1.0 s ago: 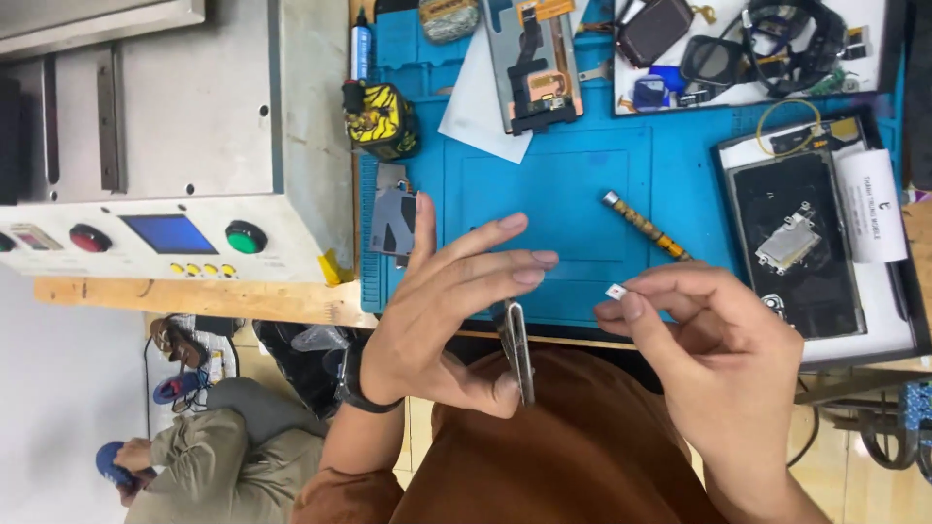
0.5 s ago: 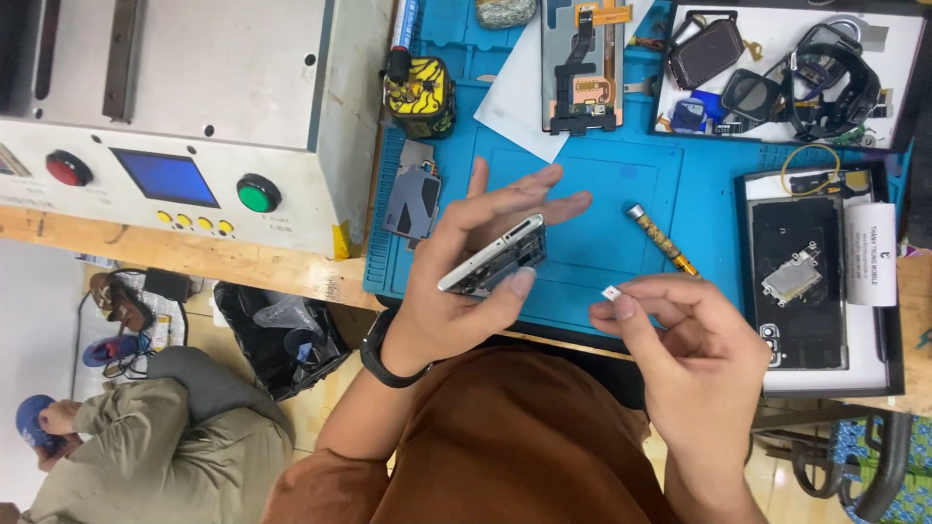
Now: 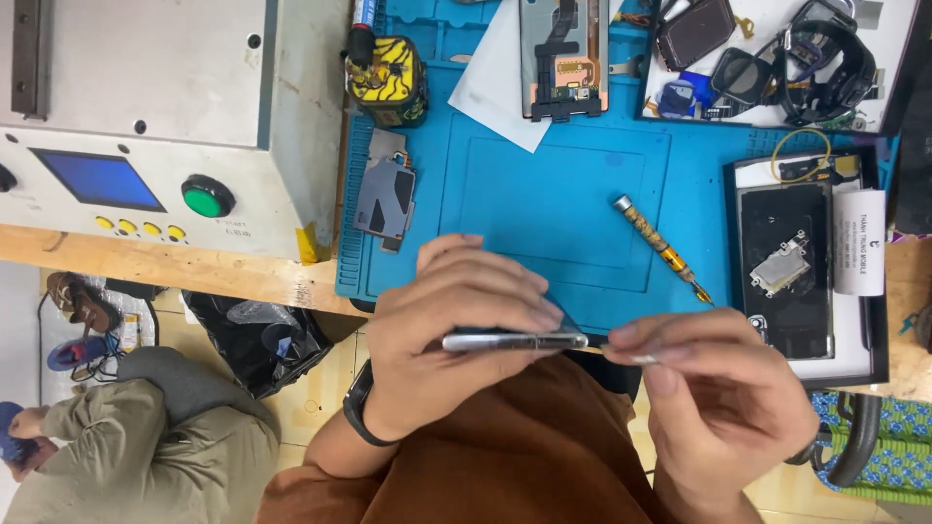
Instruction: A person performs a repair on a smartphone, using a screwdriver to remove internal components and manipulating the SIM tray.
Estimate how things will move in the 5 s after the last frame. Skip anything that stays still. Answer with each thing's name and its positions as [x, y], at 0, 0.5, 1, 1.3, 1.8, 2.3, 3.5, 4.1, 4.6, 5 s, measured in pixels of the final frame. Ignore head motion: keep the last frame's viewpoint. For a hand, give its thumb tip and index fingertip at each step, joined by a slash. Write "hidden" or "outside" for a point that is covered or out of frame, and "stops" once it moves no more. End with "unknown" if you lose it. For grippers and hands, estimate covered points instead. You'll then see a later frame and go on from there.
opened smartphone frame: [515, 341] [503, 346] [501, 348] [502, 347] [500, 344] [509, 339] [518, 348] [517, 354] [517, 325] [516, 319]
small SIM tray with white card: [645, 358] [606, 424] [603, 430] [602, 428] [589, 426] [586, 419] [608, 430] [607, 415] [653, 326] [659, 318]
left hand: [549, 342]/[543, 327] [511, 390]/[531, 394] [509, 382]/[533, 396] [508, 377]/[533, 396] [508, 385]/[525, 392] [517, 383]/[530, 382] [501, 406]/[549, 394] [505, 400]/[546, 397] [496, 347]/[519, 361] [517, 340]/[535, 356]
right hand: [647, 356]/[664, 354] [610, 425]/[630, 415] [613, 427]/[626, 415] [611, 427]/[624, 415] [600, 431]/[612, 415] [605, 425]/[599, 411] [623, 429]/[638, 416] [612, 409]/[633, 396] [667, 335]/[674, 321] [658, 321]/[677, 313]

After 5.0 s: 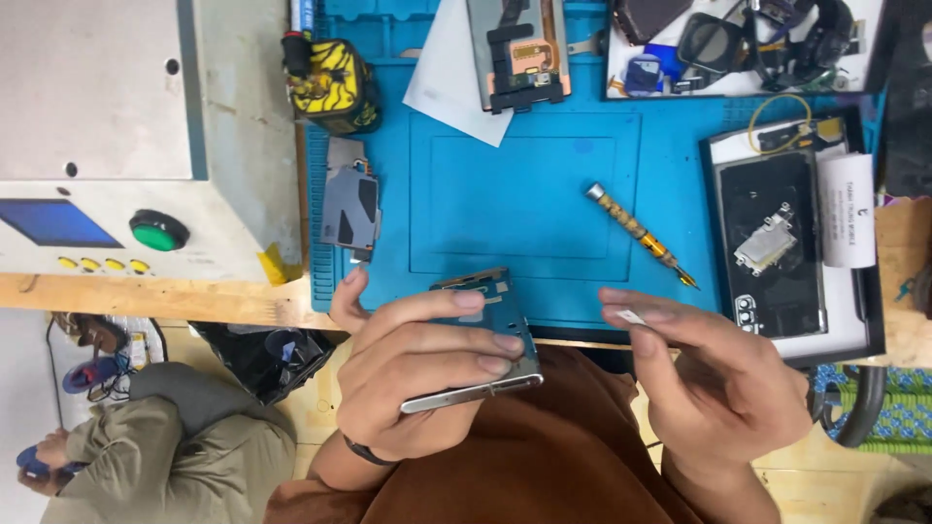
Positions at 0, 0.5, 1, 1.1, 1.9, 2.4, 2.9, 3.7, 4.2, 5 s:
opened smartphone frame: [475, 339] [471, 344] [481, 343] [490, 341] [495, 343] [484, 345] [478, 350] [479, 356] [463, 354] [442, 309]
small SIM tray with white card: [633, 317] [620, 353] [623, 358] [626, 356] [629, 369] [595, 405] [579, 412] [558, 403] [535, 380] [512, 323]
left hand: [475, 364]/[499, 375] [476, 374]/[505, 381] [475, 379]/[515, 387] [478, 371]/[523, 382] [478, 380]/[531, 379] [485, 371]/[541, 373] [474, 377]/[537, 380] [470, 377]/[539, 386] [469, 360]/[512, 369] [404, 346]/[444, 353]
right hand: [633, 320]/[651, 311] [626, 392]/[642, 339] [638, 368]/[638, 353] [643, 368]/[641, 350] [644, 389]/[644, 378] [617, 412]/[617, 404] [605, 417]/[604, 406] [567, 418]/[556, 388] [555, 371]/[546, 371] [538, 355]/[526, 330]

